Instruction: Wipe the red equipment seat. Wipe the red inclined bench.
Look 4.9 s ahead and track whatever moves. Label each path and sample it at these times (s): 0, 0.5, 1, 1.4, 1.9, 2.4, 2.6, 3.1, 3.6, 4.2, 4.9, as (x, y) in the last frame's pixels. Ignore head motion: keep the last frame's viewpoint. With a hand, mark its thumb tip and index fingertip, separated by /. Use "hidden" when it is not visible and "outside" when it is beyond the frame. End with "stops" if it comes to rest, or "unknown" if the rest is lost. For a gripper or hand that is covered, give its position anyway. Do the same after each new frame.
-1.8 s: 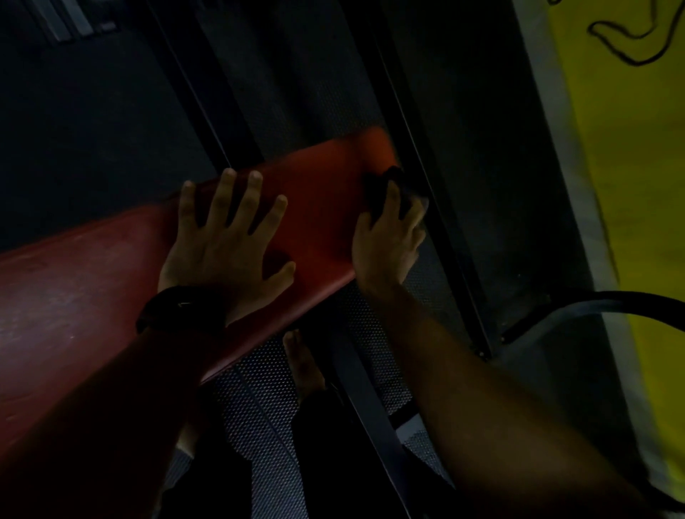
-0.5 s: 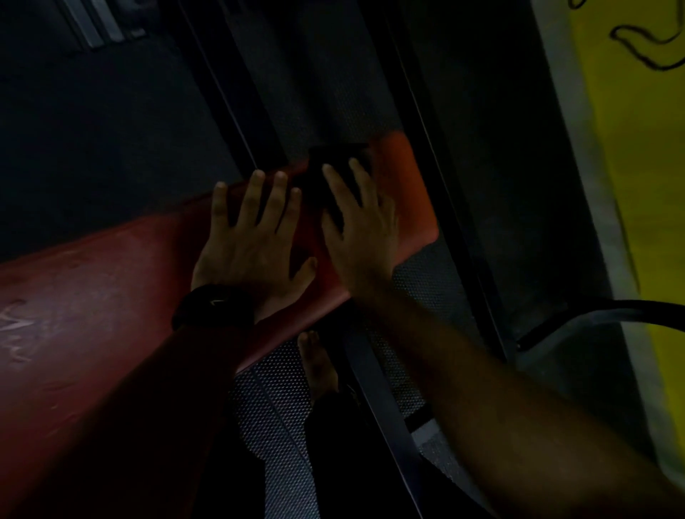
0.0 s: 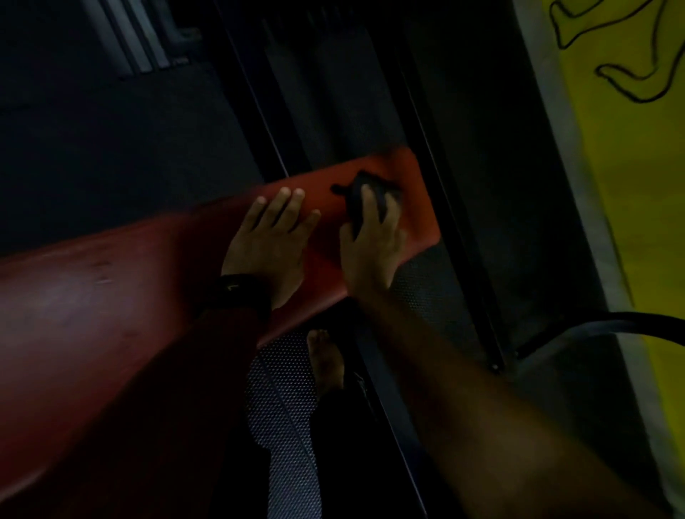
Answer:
black folded cloth: (366, 199) (157, 278) hidden hidden hidden hidden hidden hidden hidden hidden hidden
left hand: (302, 244)/(314, 207) (133, 316)/(173, 276) unknown
right hand: (347, 224)/(371, 185) (115, 355)/(176, 240) unknown

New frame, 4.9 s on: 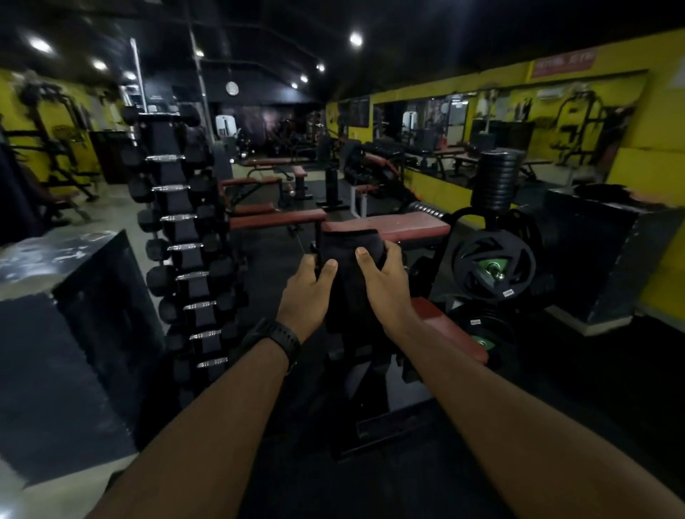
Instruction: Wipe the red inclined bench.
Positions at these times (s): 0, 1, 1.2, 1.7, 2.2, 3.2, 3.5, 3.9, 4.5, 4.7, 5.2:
black folded cloth: (350, 278) (336, 216) (341, 223) (336, 220) (336, 220) (338, 220) (354, 217) (350, 218) (359, 221) (342, 222) (339, 223)
left hand: (332, 260)/(326, 274) (330, 215)/(325, 220) (335, 219)/(332, 222) (335, 228)/(329, 220) (334, 239)/(328, 220) (334, 238)/(329, 220) (334, 235)/(329, 220) stops
right hand: (359, 248)/(370, 246) (341, 207)/(344, 206) (345, 214)/(349, 217) (329, 219)/(335, 218) (329, 224)/(334, 216) (330, 224)/(334, 216) (347, 221)/(352, 215) (344, 222)/(347, 214) (350, 225)/(359, 218) (333, 228)/(340, 220) (329, 228)/(336, 224)

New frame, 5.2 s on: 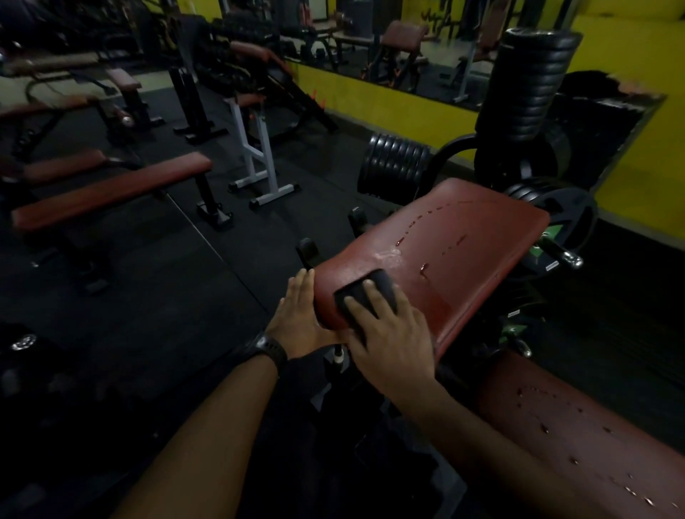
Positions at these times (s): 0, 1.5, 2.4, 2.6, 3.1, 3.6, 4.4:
black folded cloth: (366, 300) (371, 273) (380, 253) (337, 272) (335, 267) (335, 266) (364, 258)
left hand: (356, 336)/(308, 270) (359, 335)/(307, 269) (360, 336)/(308, 268) (362, 336)/(329, 263) (367, 328)/(312, 263) (356, 331)/(306, 264) (357, 332)/(302, 267)
right hand: (350, 331)/(353, 299) (353, 296)/(353, 265) (364, 273)/(369, 247) (327, 290)/(316, 264) (327, 281)/(316, 259) (323, 278)/(313, 256) (342, 271)/(344, 249)

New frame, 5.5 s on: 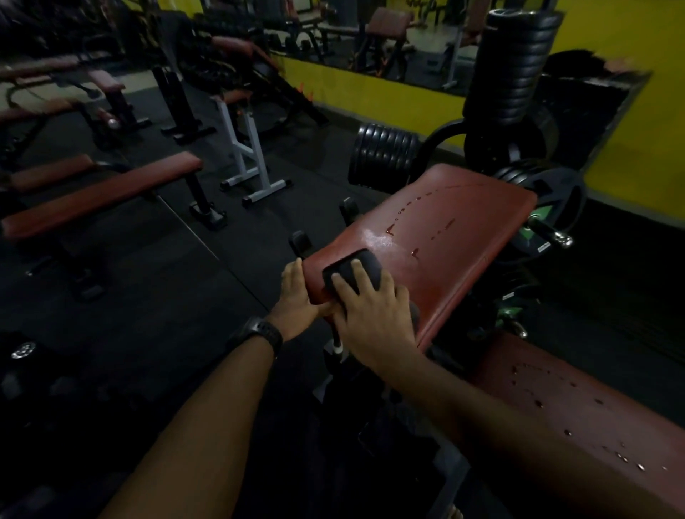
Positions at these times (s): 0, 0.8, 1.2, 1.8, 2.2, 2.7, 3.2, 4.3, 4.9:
black folded cloth: (355, 278) (398, 279) (383, 256) (329, 264) (362, 242) (380, 247) (392, 258) (375, 252) (376, 235)
left hand: (349, 301)/(299, 258) (329, 285)/(298, 259) (319, 284)/(297, 259) (330, 304)/(301, 261) (333, 296)/(299, 259) (322, 272)/(299, 255) (333, 262)/(313, 248) (337, 252)/(327, 245) (333, 254)/(328, 245)
right hand: (334, 305)/(339, 272) (376, 303)/(391, 267) (366, 274)/(374, 246) (315, 277)/(313, 252) (343, 258)/(345, 234) (362, 270)/(363, 242) (376, 285)/(376, 257) (369, 277)/(360, 252) (374, 253)/(364, 226)

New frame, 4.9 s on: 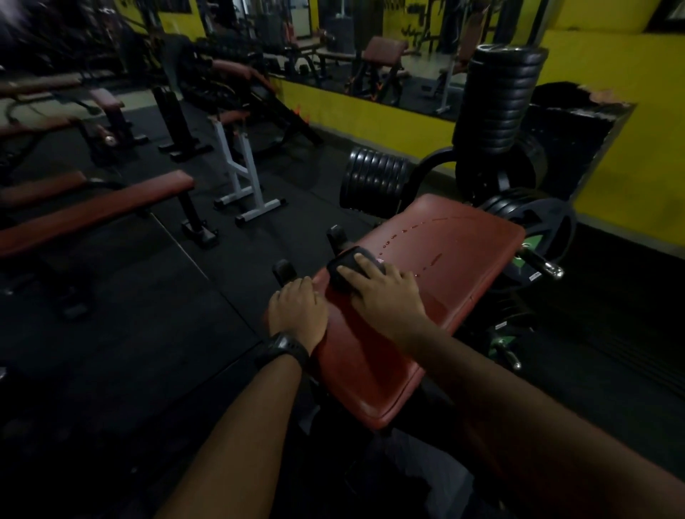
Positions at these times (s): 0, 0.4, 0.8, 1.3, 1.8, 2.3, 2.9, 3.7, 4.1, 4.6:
black folded cloth: (356, 272) (340, 275) (364, 263) (346, 263) (357, 264) (365, 289) (373, 282) (417, 274) (428, 258) (427, 252)
left hand: (312, 291)/(308, 279) (307, 290)/(308, 294) (313, 290)/(302, 279) (328, 296)/(288, 269) (332, 295)/(294, 279) (334, 296)/(304, 274) (341, 297)/(317, 270) (362, 284)/(327, 259) (366, 280)/(332, 255) (364, 280)/(331, 255)
right hand: (354, 291)/(344, 262) (333, 294)/(321, 271) (352, 287)/(347, 259) (342, 284)/(325, 262) (347, 288)/(339, 262) (356, 324)/(351, 291) (372, 305)/(363, 272) (400, 299)/(402, 268) (415, 277)/(417, 245) (414, 271)/(416, 239)

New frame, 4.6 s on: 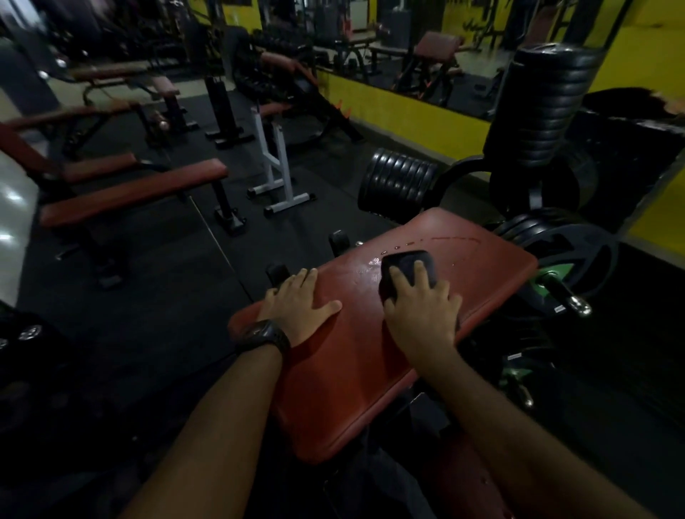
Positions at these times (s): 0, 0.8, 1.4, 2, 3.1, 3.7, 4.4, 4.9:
black folded cloth: (409, 277) (360, 252) (384, 239) (388, 246) (405, 279) (380, 294) (380, 255) (365, 244)
right hand: (391, 295)/(400, 261) (359, 272)/(350, 243) (371, 252)/(371, 227) (377, 256)/(381, 233) (385, 297)/(396, 264) (365, 326)/(365, 290) (376, 273)/(372, 241) (360, 259)/(356, 234)

